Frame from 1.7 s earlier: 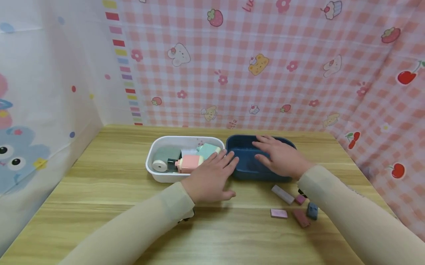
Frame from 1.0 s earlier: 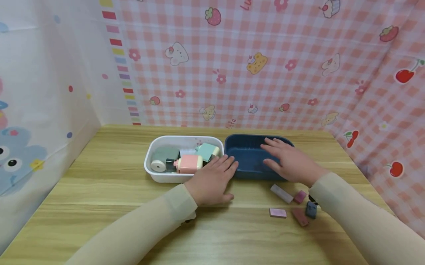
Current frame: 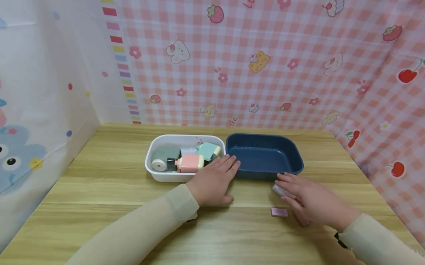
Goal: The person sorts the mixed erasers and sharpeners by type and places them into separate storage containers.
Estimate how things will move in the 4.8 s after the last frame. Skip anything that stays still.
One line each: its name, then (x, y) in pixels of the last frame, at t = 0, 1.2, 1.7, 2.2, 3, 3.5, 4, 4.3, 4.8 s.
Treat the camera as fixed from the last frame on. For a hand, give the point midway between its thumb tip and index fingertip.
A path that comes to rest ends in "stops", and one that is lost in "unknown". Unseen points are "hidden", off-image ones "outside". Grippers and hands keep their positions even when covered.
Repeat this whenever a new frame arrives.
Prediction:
long white eraser: (280, 191) (276, 188) (276, 188) (275, 188) (274, 189) (268, 178) (263, 161) (257, 154) (251, 148)
right hand: (274, 187) (275, 195) (275, 194) (275, 194) (277, 192) (275, 182) (266, 168) (262, 163) (255, 155)

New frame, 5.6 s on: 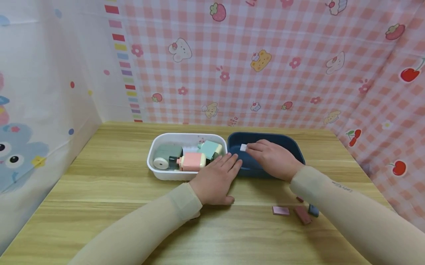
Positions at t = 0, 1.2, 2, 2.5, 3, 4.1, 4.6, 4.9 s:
long white eraser: (244, 147) (247, 141) (259, 157) stops
right hand: (247, 152) (250, 146) (250, 145) (255, 152) (263, 172) (271, 211) stops

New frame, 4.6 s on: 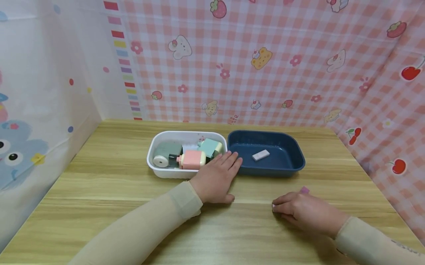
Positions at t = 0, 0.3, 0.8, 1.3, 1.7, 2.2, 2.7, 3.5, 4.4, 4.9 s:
flat light pink eraser: (274, 207) (274, 207) hidden hidden hidden hidden hidden hidden hidden (259, 161)
right hand: (271, 210) (271, 209) (271, 208) (270, 193) (267, 175) (265, 165) (261, 160) (253, 154) (247, 156) (253, 156)

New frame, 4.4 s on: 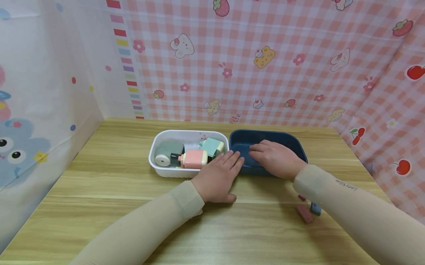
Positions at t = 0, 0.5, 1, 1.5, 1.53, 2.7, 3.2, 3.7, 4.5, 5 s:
right hand: (249, 155) (255, 155) (269, 158) (286, 170) (288, 171) (295, 195) (295, 197) (296, 197) (293, 194) (292, 189)

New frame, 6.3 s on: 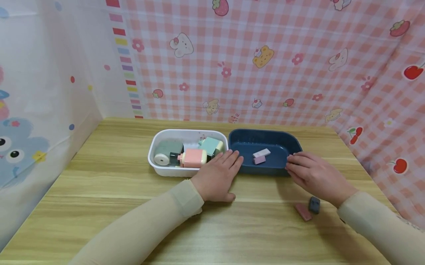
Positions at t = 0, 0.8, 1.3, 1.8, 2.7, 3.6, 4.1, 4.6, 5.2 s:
right hand: (282, 170) (273, 161) (269, 155) (261, 150) (250, 147) (245, 146) (245, 152) stops

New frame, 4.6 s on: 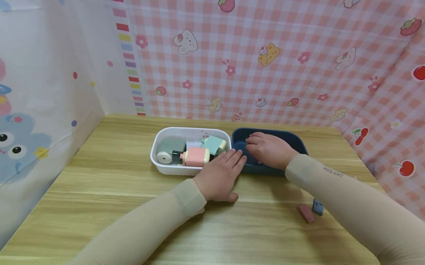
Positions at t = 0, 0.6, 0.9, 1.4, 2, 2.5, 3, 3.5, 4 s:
right hand: (247, 152) (248, 152) (251, 152) (268, 157) (293, 180) (307, 198) (307, 207) stops

